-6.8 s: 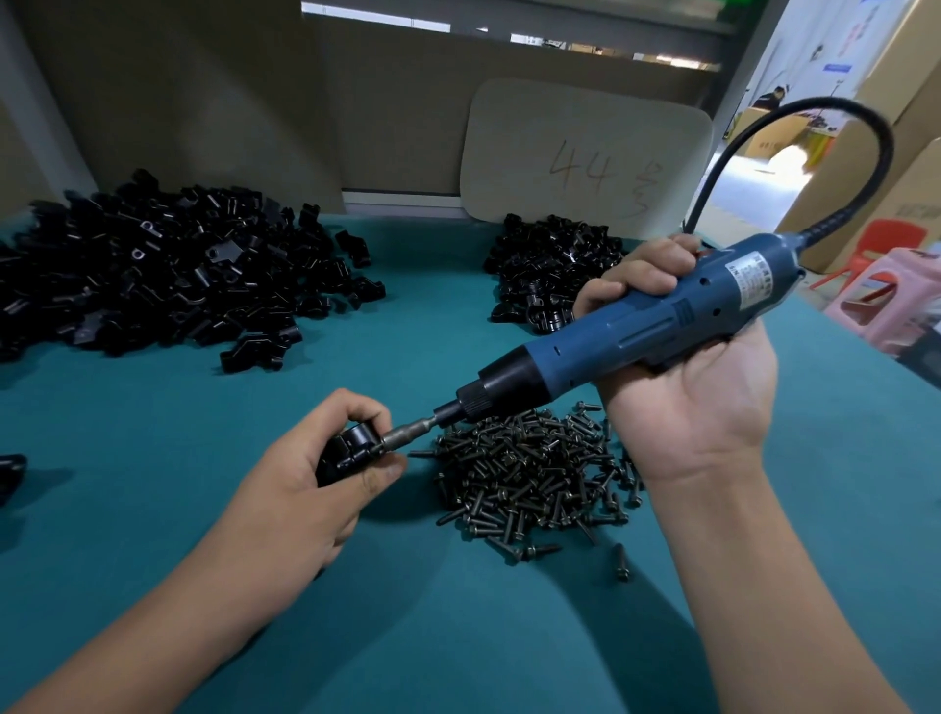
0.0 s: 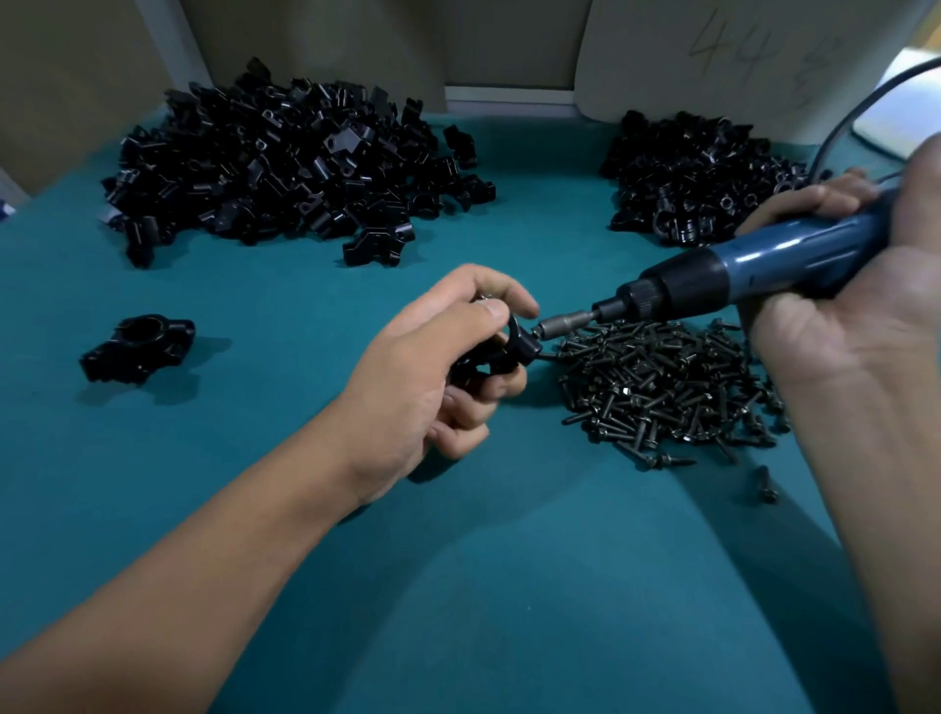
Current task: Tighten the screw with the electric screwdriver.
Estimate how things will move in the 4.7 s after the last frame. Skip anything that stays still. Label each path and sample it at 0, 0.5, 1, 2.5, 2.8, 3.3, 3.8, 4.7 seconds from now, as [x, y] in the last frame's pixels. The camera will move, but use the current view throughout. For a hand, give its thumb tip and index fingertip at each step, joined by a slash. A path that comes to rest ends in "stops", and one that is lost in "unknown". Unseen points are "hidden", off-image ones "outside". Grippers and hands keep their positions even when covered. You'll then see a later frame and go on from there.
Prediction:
blue electric screwdriver: hidden hidden [761, 227] [768, 270] [749, 279] [743, 274] hidden hidden
black clamp with screws: [493, 356] [483, 392] [487, 348] [522, 370] [524, 378] [519, 387] hidden hidden
left hand: [497, 321]/[522, 335] [518, 358]/[522, 381] [500, 319]/[526, 330] [569, 379]/[552, 354] [593, 395]/[535, 400] [558, 423]/[502, 421] unknown

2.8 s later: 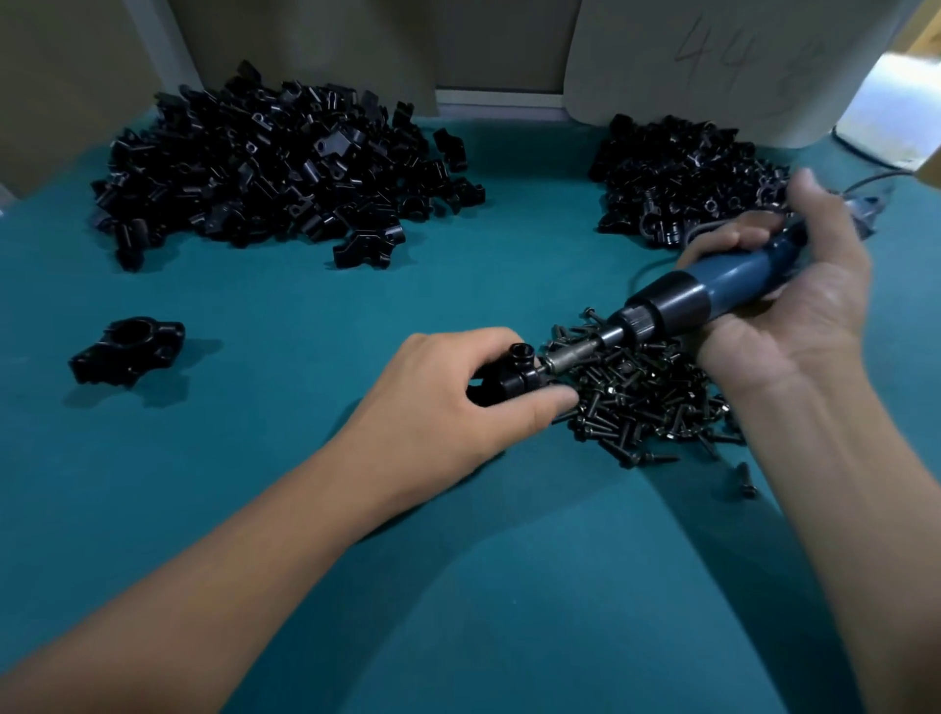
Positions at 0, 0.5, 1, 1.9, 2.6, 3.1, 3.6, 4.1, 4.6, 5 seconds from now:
left hand: [575, 393]/[521, 398] [542, 421]/[489, 420] unknown
right hand: [773, 172]/[770, 210] [792, 156]/[774, 196] unknown

